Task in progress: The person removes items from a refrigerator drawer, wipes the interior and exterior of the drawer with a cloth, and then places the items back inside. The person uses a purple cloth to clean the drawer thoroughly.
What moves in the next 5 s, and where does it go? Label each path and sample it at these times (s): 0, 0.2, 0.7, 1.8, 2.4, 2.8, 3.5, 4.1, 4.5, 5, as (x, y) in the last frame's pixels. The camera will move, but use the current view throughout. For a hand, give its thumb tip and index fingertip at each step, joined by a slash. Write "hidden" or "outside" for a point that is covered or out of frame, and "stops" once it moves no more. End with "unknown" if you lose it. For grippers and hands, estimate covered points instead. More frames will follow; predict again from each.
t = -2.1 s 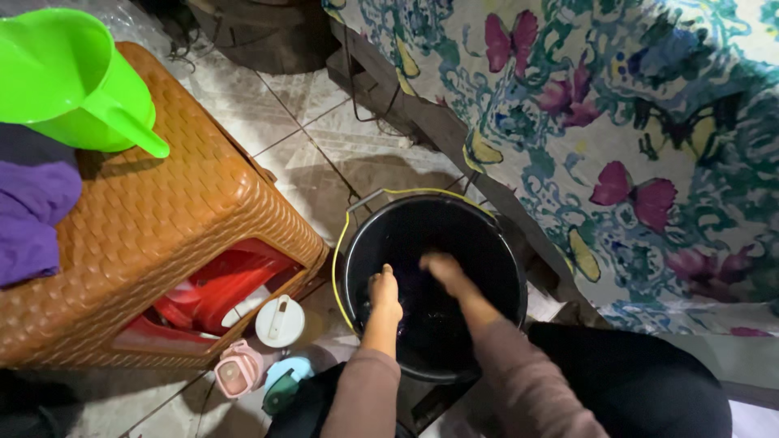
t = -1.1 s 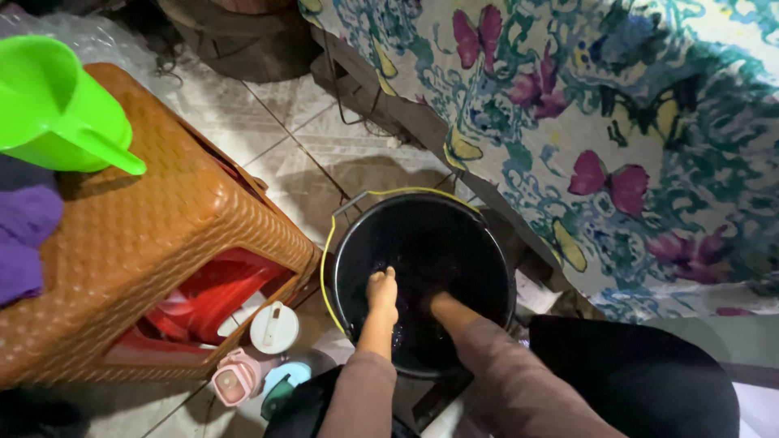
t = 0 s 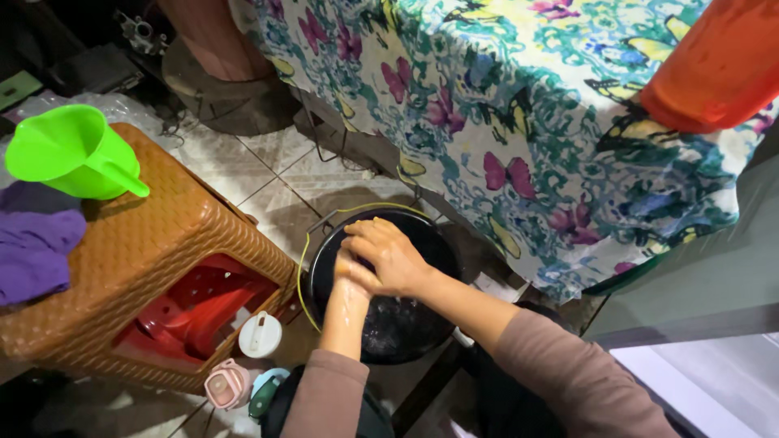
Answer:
purple cloth: (363, 258) (373, 236) hidden (367, 264) (469, 276) outside outside hidden hidden outside
left hand: (354, 225)/(367, 221) (366, 229)/(383, 228) (365, 233)/(378, 230) (340, 247)/(352, 243) (453, 251)/(471, 238) (772, 422)/outside outside unknown
right hand: (344, 266)/(349, 245) (347, 236)/(365, 232) (347, 214)/(360, 231) (373, 244)/(378, 233) (504, 243)/(502, 241) outside unknown

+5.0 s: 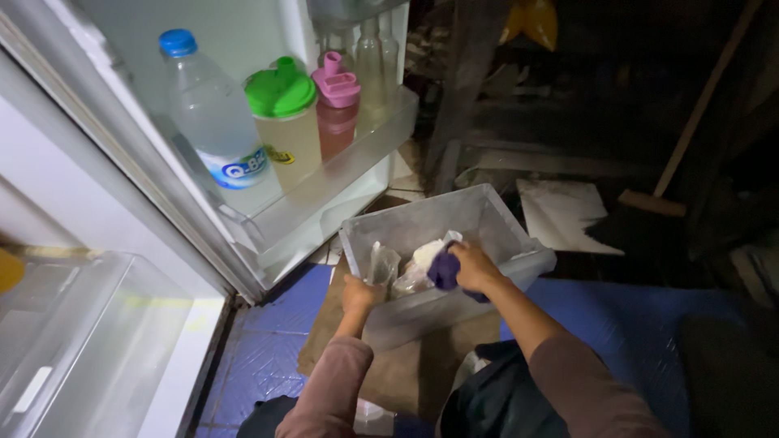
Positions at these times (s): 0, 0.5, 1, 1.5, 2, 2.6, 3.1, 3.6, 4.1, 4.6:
purple cloth: (447, 269) (442, 293) (338, 401) (295, 426) (284, 424) (249, 354) (217, 341) (216, 339) (187, 380) outside
clear plastic fridge drawer: (438, 264) (435, 265) (323, 356) (266, 389) (257, 389) (213, 431) (197, 405) (202, 399) (191, 431) (245, 391)
plastic bag of green vegetables: (411, 282) (411, 282) (411, 282) (411, 282) (411, 282) (411, 282) (411, 282) (260, 406) outside outside
clear bag of olive-brown food: (382, 268) (382, 268) (382, 268) (382, 268) (382, 268) outside outside stops
left hand: (383, 283)/(345, 277) (360, 303)/(354, 302) outside outside outside outside (293, 428)/(268, 399) (249, 386)/(246, 372) outside outside
right hand: (460, 268)/(448, 251) (456, 297)/(443, 286) (357, 389)/(340, 387) (308, 408)/(292, 407) (297, 403)/(281, 408) (223, 346)/(217, 308) (219, 344)/(204, 318) (218, 341)/(206, 317) (177, 384)/(155, 359) outside

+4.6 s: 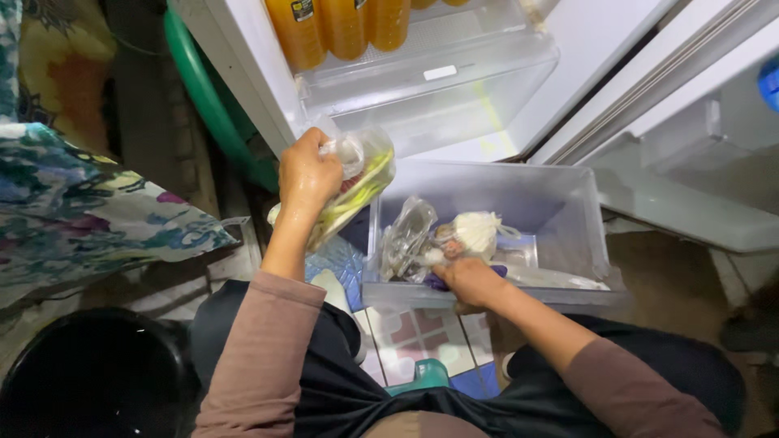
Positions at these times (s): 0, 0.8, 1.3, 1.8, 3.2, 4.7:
purple cloth: (444, 279) (491, 326) (504, 258) (496, 264) (502, 255) (496, 260)
clear plastic fridge drawer: (487, 235) (495, 282) (494, 281) (493, 278) (496, 274) (502, 277)
plastic bag of green vegetables: (353, 189) (369, 221) (365, 254) stops
clear bag of olive-brown food: (408, 237) (408, 237) (408, 237) (414, 308) (411, 205) (411, 205)
knotted bag of white food and carrot: (472, 235) (472, 235) (472, 235) (472, 235) (471, 259) (464, 145)
left hand: (327, 155)/(327, 146) (361, 233)/(357, 221) (402, 207)/(403, 195) (421, 267)/(419, 263) (487, 274)/(487, 258) (448, 145)/(443, 142)
right hand: (461, 304)/(437, 272) (515, 327)/(493, 310) (535, 253)/(517, 241) (515, 251)/(504, 244) (526, 250)/(518, 242) (525, 249)/(511, 242)

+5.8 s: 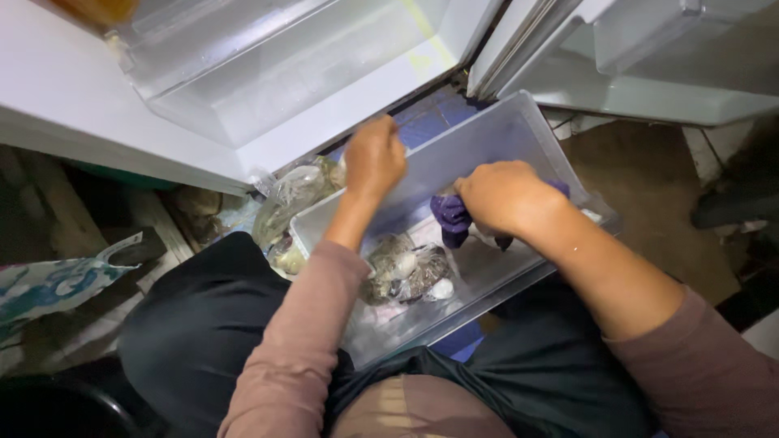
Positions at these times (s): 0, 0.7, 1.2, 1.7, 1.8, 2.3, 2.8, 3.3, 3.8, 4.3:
purple cloth: (453, 215) (465, 209) (451, 208) (454, 214) (451, 212) (458, 219) (457, 206) (454, 204) (502, 190) (494, 144)
clear plastic fridge drawer: (444, 231) (438, 229) (436, 232) (435, 238) (434, 236) (436, 231) (433, 241) (432, 236) (420, 217) (432, 231)
clear bags of brown food: (404, 270) (406, 263) (281, 124) (292, 170) (296, 165) (284, 163) stops
small knotted bag of dark red food: (436, 290) (436, 290) (436, 290) (436, 290) (436, 290) (437, 293) (362, 212) (296, 191) (276, 212) (276, 212)
long clear plastic bag: (504, 247) (504, 247) (504, 247) (504, 247) (504, 247) (504, 247) (504, 247) (504, 247) (512, 232) (458, 164)
left hand: (393, 142)/(393, 139) (404, 245)/(403, 233) (267, 136)/(257, 104) (316, 186)/(314, 186) (304, 176)/(304, 172) (428, 283)/(443, 261) (343, 191)/(346, 165) (287, 188)/(288, 157) (497, 240)/(497, 215) (439, 162)/(436, 163)
right hand: (484, 206)/(470, 194) (504, 201)/(489, 193) (492, 203)/(477, 196) (491, 208)/(477, 198) (489, 207)/(478, 197) (494, 207)/(485, 200) (499, 204)/(483, 191) (489, 203)/(480, 190) (534, 202)/(534, 177) (527, 157)/(525, 131)

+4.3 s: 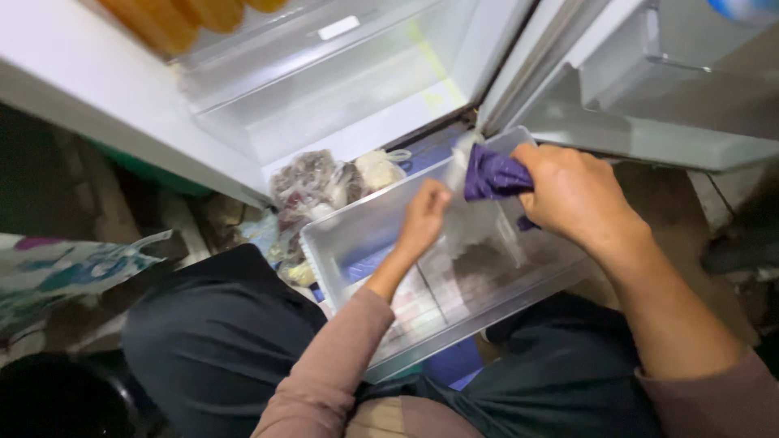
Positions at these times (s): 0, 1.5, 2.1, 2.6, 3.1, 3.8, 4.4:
purple cloth: (494, 176) (452, 245) (492, 261) (486, 247) (472, 249) (513, 243) (403, 287)
clear plastic fridge drawer: (438, 255) (436, 262) (473, 263) (473, 270) (482, 268) stops
long clear plastic bag: (463, 195) (253, 232) stops
left hand: (447, 194)/(445, 194) (340, 258)/(299, 245) (369, 289)/(347, 278) (361, 273)/(330, 240) (360, 280)/(341, 241) stops
right hand: (525, 188)/(522, 165) (473, 250)/(469, 227) (502, 265)/(506, 249) (473, 255)/(488, 234) (472, 240)/(473, 235) (506, 245)/(513, 230) (396, 310)/(394, 305)

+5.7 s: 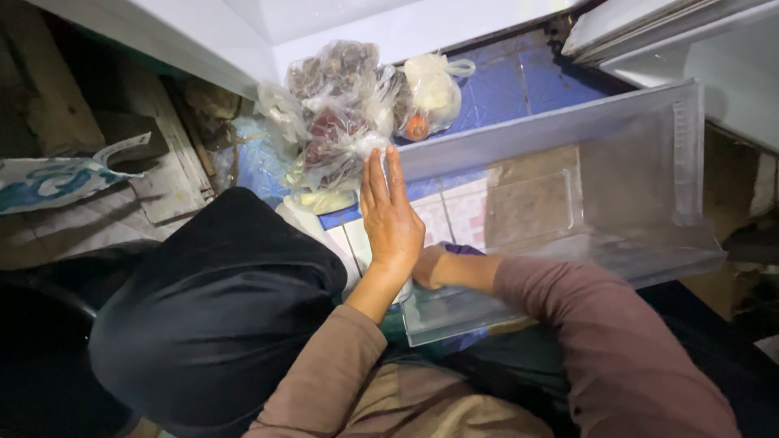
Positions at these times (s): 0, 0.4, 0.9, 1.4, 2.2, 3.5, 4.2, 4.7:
purple cloth: (456, 252) (455, 259) (457, 233) (471, 206) (542, 180) (437, 207) (442, 239) (443, 265)
clear plastic fridge drawer: (536, 213) (537, 212) (540, 212) (548, 218) (549, 219) (549, 210) stops
right hand: (424, 279)/(412, 276) (422, 291)/(420, 290) (466, 216)/(454, 207) (473, 202)/(467, 199) (545, 174)/(542, 170) (471, 233)/(466, 225) (421, 296)/(414, 295) (460, 241)/(449, 238)

